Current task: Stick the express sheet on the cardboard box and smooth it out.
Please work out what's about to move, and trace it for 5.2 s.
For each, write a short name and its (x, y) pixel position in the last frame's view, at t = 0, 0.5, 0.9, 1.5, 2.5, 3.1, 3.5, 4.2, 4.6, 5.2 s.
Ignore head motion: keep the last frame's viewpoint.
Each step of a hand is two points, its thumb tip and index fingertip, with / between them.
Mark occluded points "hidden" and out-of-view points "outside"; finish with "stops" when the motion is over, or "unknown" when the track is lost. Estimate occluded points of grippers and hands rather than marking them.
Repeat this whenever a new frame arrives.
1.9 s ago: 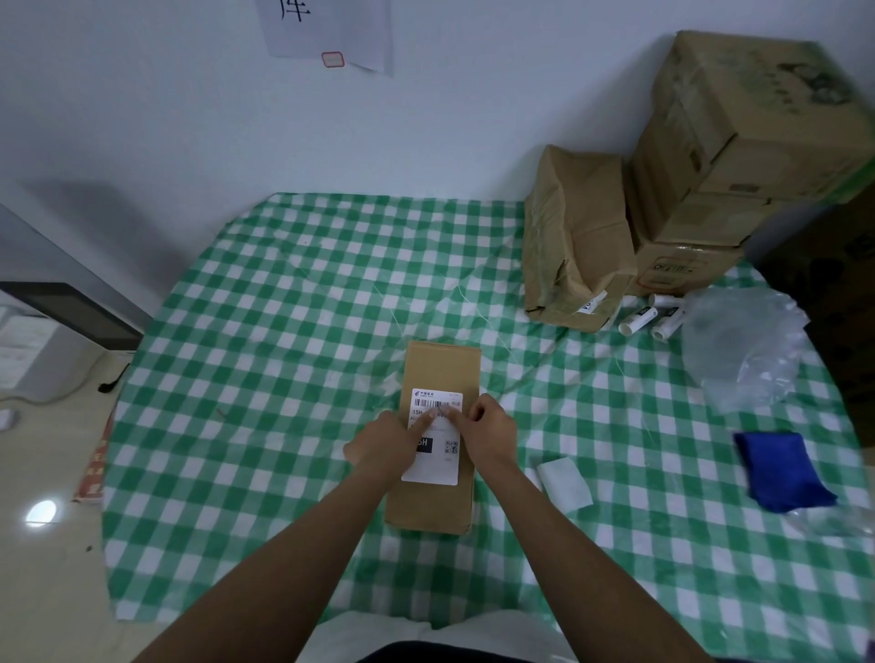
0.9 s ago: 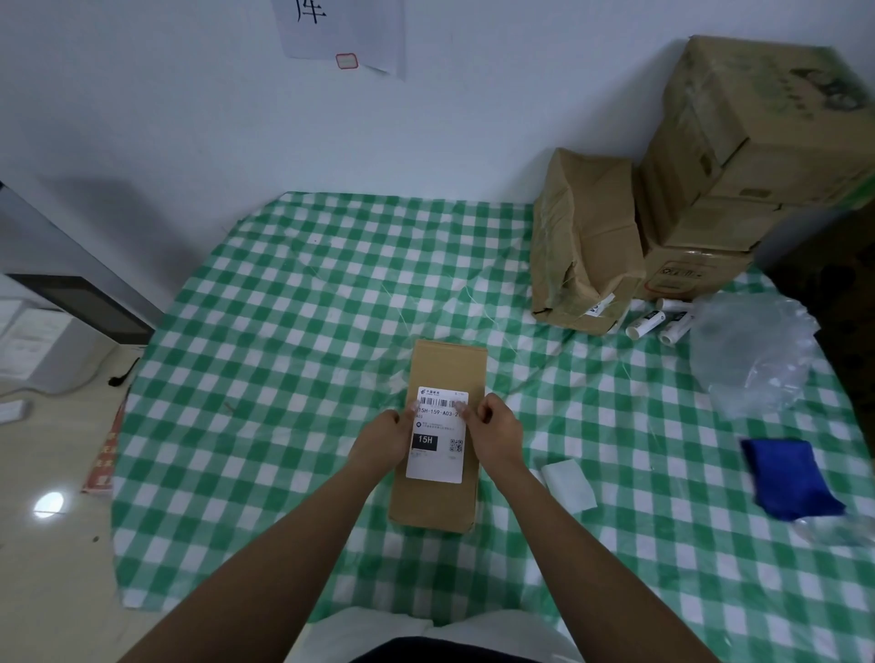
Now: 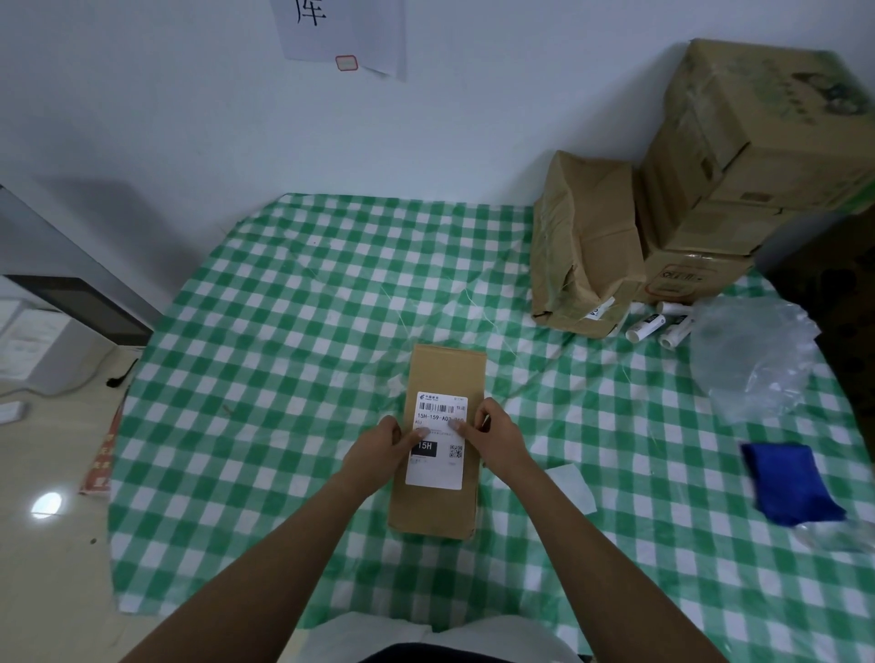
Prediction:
left hand: (425, 429)/(398, 445) (433, 423)/(403, 444) (429, 435)/(398, 450) (433, 444)/(399, 454) (436, 451)/(402, 458) (437, 482)/(404, 465) (434, 485)/(406, 464) (435, 448)/(403, 471) (433, 432)/(396, 476) (417, 423)/(395, 469)
right hand: (451, 422)/(480, 429) (437, 428)/(476, 428) (437, 439)/(477, 428) (431, 458)/(472, 428) (427, 486)/(469, 430) (439, 472)/(473, 429) (440, 490)/(470, 429) (435, 458)/(473, 431) (440, 431)/(472, 434) (458, 421)/(473, 433)

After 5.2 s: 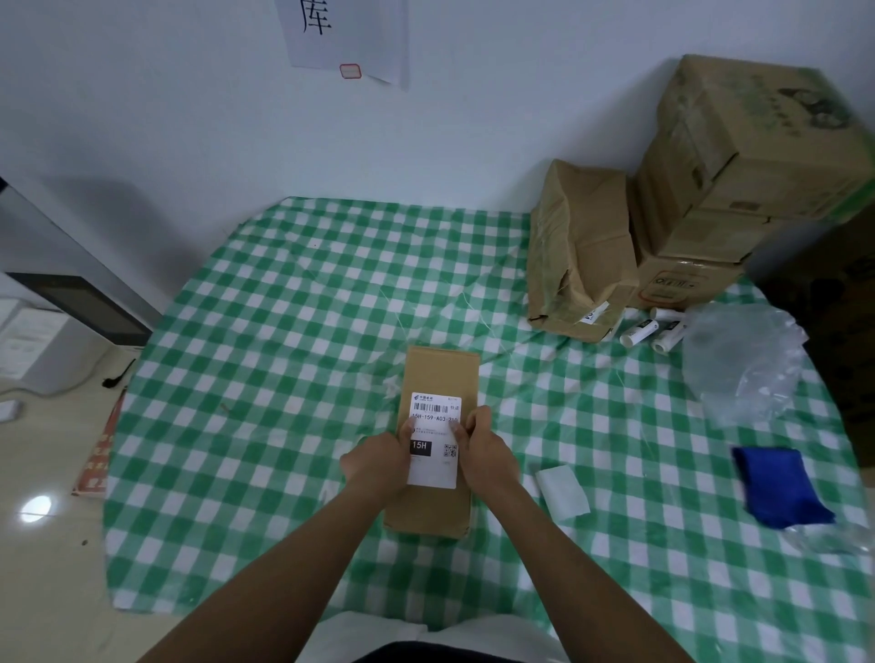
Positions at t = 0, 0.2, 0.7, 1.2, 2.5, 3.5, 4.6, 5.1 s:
left hand: (413, 422)/(392, 467) (416, 423)/(392, 469) (410, 425)/(391, 469) (414, 444)/(391, 455) (415, 448)/(394, 468) (420, 467)/(392, 478) (426, 483)/(393, 480) (420, 490)/(386, 486)
right hand: (454, 420)/(469, 432) (446, 425)/(469, 433) (452, 424)/(470, 432) (436, 445)/(469, 432) (439, 454)/(464, 430) (434, 470)/(467, 436) (438, 487)/(464, 440) (438, 491)/(464, 441)

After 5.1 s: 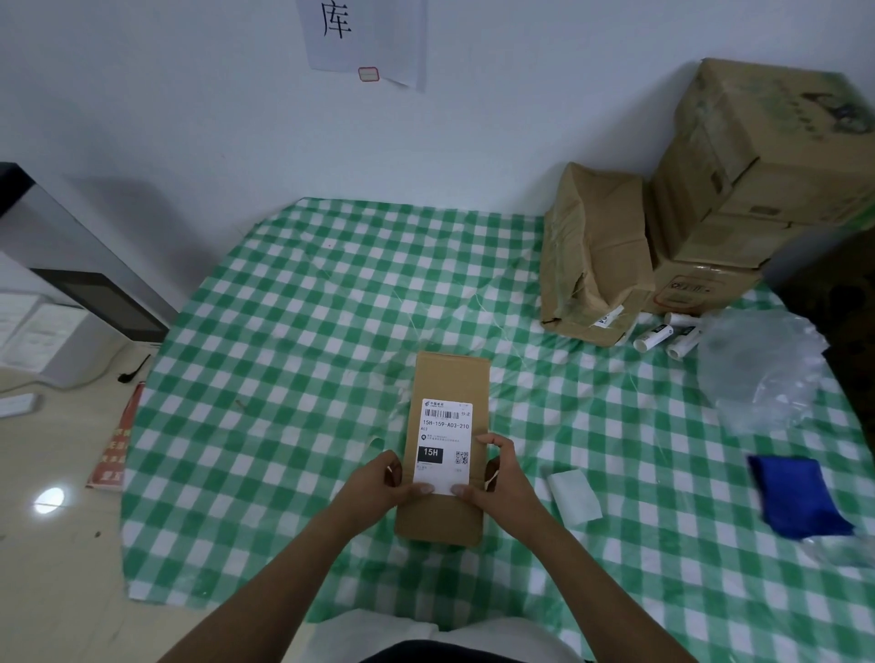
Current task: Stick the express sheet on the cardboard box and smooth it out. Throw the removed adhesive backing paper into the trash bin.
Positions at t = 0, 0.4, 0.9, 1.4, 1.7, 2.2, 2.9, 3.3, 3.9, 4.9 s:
left hand: (432, 490)/(398, 485) (440, 490)/(408, 479) (441, 483)/(410, 476) (439, 469)/(409, 479) (436, 464)/(406, 478) (426, 452)/(409, 477) (427, 414)/(405, 447) (430, 398)/(403, 442) (449, 400)/(406, 449) (380, 417)/(364, 454)
right hand: (450, 492)/(477, 442) (436, 492)/(473, 442) (445, 481)/(471, 444) (447, 472)/(474, 448) (447, 462)/(476, 450) (460, 444)/(480, 453) (462, 412)/(474, 442) (469, 400)/(481, 432) (456, 399)/(478, 434) (534, 508)/(551, 498)

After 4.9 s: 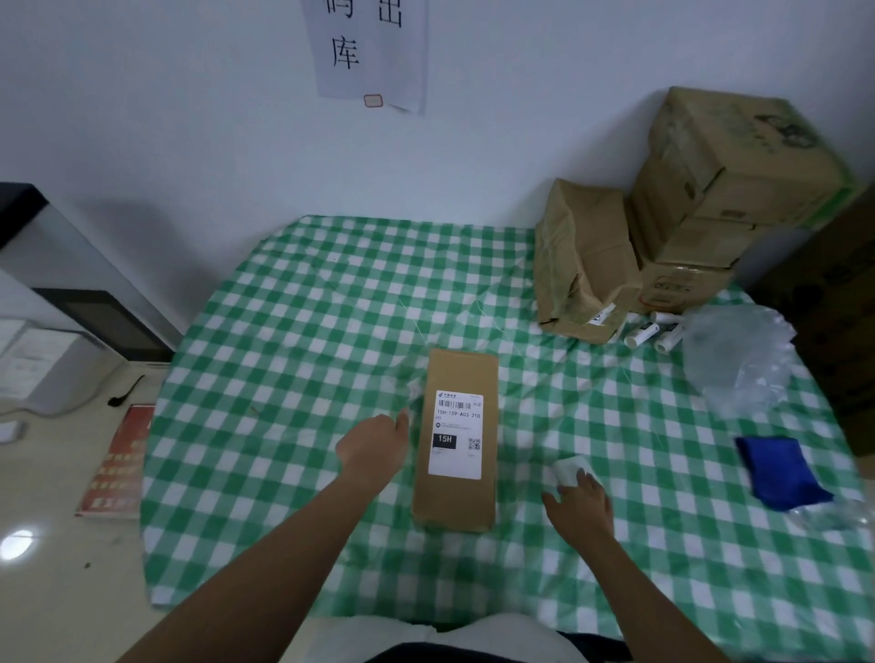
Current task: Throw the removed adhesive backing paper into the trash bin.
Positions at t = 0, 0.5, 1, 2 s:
white adhesive backing paper: (573, 476) (551, 482) (568, 532) outside
left hand: (401, 408)/(385, 446) (356, 424)/(342, 474) (390, 424)/(379, 475) outside
right hand: (545, 492)/(559, 484) (538, 500)/(557, 491) (555, 558)/(573, 539) outside

